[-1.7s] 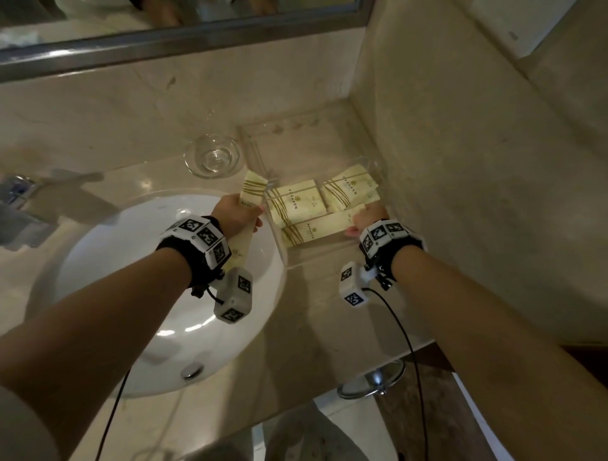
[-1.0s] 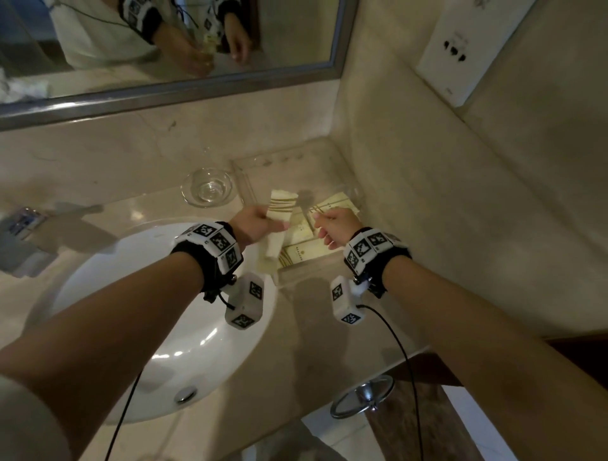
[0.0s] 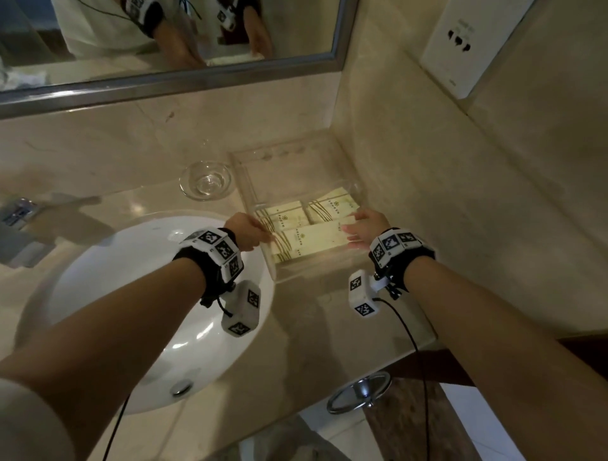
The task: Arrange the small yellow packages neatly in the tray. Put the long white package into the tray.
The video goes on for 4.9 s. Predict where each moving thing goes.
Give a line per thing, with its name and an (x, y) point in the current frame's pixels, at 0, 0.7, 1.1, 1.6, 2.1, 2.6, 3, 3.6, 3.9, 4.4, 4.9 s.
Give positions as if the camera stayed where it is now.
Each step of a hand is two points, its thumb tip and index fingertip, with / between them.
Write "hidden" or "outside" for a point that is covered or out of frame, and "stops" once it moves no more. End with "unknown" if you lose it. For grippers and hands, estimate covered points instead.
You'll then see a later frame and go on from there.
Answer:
long white package: hidden hidden hidden hidden outside outside outside outside outside (72, 157) (218, 200)
long white package: hidden hidden hidden hidden outside outside outside outside outside (134, 215) (235, 229)
left hand: (276, 238)/(271, 240) (271, 243)/(260, 236) (240, 223)/(236, 229) outside outside outside outside outside outside (128, 191)/(111, 187) (235, 235)/(239, 214)
right hand: (342, 229)/(350, 221) (344, 235)/(350, 233) (333, 200)/(334, 208) (61, 231)/(57, 239) outside outside outside outside outside (162, 223)/(185, 231) (259, 193)/(260, 188)

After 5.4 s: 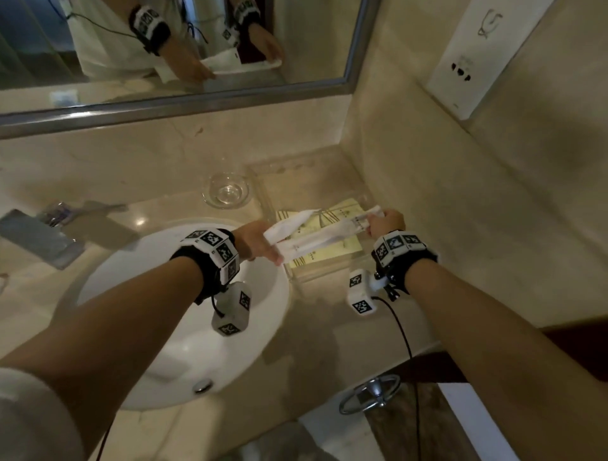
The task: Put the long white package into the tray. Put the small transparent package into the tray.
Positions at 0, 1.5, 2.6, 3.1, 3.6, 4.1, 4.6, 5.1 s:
long white package: (283, 229) (292, 199) (313, 229) (337, 249) (335, 260) (335, 260) hidden hidden
long white package: (327, 235) (333, 265) (333, 265) (333, 265) (333, 265) hidden hidden hidden
left hand: (282, 264)/(282, 244) (300, 192)/(298, 209) (283, 231)/(280, 222) (293, 253)/(298, 250) (294, 252)/(300, 248) (187, 219)/(193, 218) outside outside
right hand: (368, 213)/(372, 216) (318, 219)/(315, 237) (345, 223)/(351, 215) (372, 237)/(376, 227) (374, 233)/(376, 233) (259, 183)/(260, 190) (9, 315)/(15, 317) (51, 409)/(46, 380)

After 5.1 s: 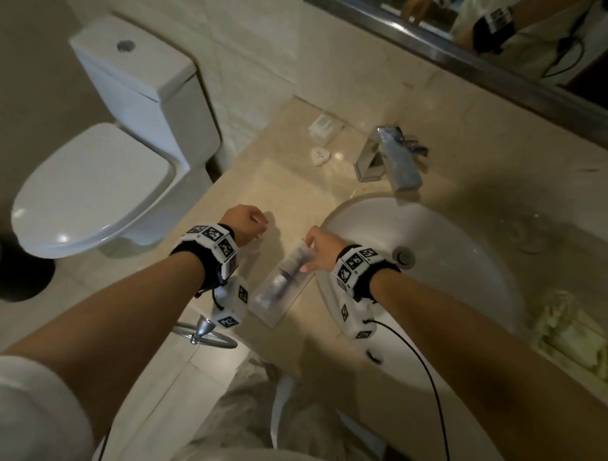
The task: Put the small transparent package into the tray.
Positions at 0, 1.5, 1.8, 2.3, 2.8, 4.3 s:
long transparent package with dark item: (283, 282) (227, 153) (228, 154) (225, 159) (283, 143) outside
small transparent package with white contents: (325, 127) (282, 145) (278, 155) (284, 184) (331, 151) outside
left hand: (264, 226)/(265, 225) (234, 163)/(233, 163) (235, 164)/(233, 164) (232, 167)/(231, 166) (284, 151)/(284, 148) outside
right hand: (301, 269)/(308, 247) (274, 154)/(283, 146) (276, 161)/(283, 131) (278, 180)/(290, 167) (341, 151)/(337, 145) outside

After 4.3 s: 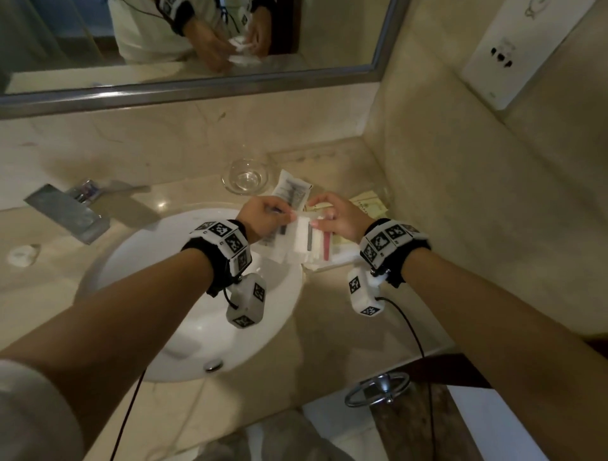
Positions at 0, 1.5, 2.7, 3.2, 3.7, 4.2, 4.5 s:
long transparent package with dark item: (283, 215) (281, 209) (348, 241) (368, 231) (348, 223) (352, 228) (352, 224)
small transparent package with white contents: (313, 236) (323, 235) hidden (323, 245) stops
left hand: (294, 216)/(293, 217) (280, 218)/(281, 228) (322, 245)/(330, 230) (306, 230)/(310, 227) (298, 205)/(298, 214) (310, 205)/(306, 202) (310, 206)/(310, 205)
right hand: (310, 225)/(307, 208) (335, 227)/(339, 229) (344, 219)/(348, 217) (382, 196)/(352, 224) (353, 233)/(349, 221) (353, 242)/(342, 231) (352, 236)/(352, 225)

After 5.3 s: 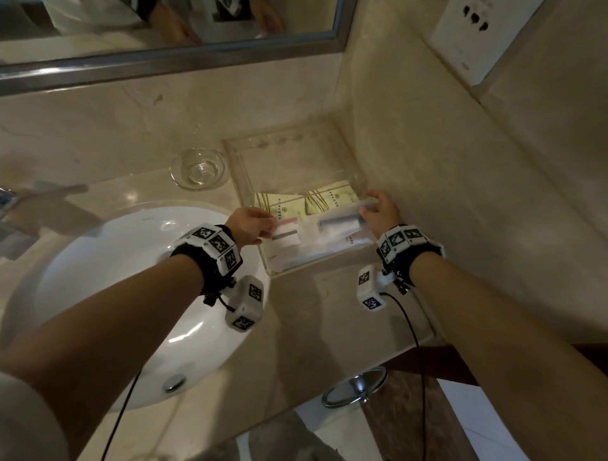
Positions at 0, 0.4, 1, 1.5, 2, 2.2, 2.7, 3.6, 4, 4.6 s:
left hand: (275, 220)/(277, 219) (285, 249)/(282, 222) (278, 239)/(281, 216) (258, 233)/(264, 213) (258, 226)/(268, 216) (258, 226)/(268, 217) (292, 210)/(300, 205) (313, 217)/(326, 223) (302, 214)/(308, 209) (289, 255)/(288, 223)
right hand: (362, 211)/(366, 194) (350, 213)/(365, 195) (347, 209)/(345, 200) (299, 208)/(300, 204) (307, 216)/(301, 205) (305, 214)/(299, 206) (347, 201)/(341, 193) (346, 204)/(335, 190) (330, 214)/(327, 197) (312, 239)/(307, 211)

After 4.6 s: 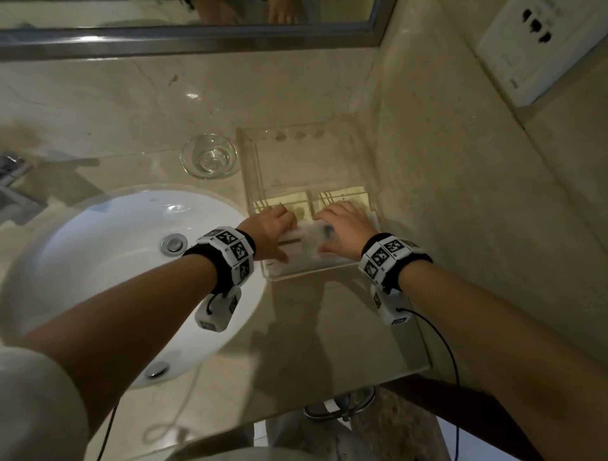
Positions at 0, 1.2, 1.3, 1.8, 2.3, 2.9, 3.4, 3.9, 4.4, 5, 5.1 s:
left hand: (288, 260)/(292, 226) (273, 257)/(291, 224) (273, 255)/(290, 222) (272, 248)/(285, 219) (276, 247)/(285, 215) (274, 245)/(288, 213) (274, 233)/(287, 211) (283, 230)/(285, 217) (283, 259)/(295, 226) (281, 253)/(302, 231) (283, 248)/(298, 230)
right hand: (315, 246)/(314, 215) (301, 257)/(295, 254) (300, 257)/(295, 251) (300, 259)/(296, 253) (299, 256)/(295, 248) (313, 224)/(310, 215) (305, 234)/(300, 209) (305, 223)/(296, 214) (318, 223)/(309, 217) (330, 222)/(322, 225) (328, 218)/(318, 222)

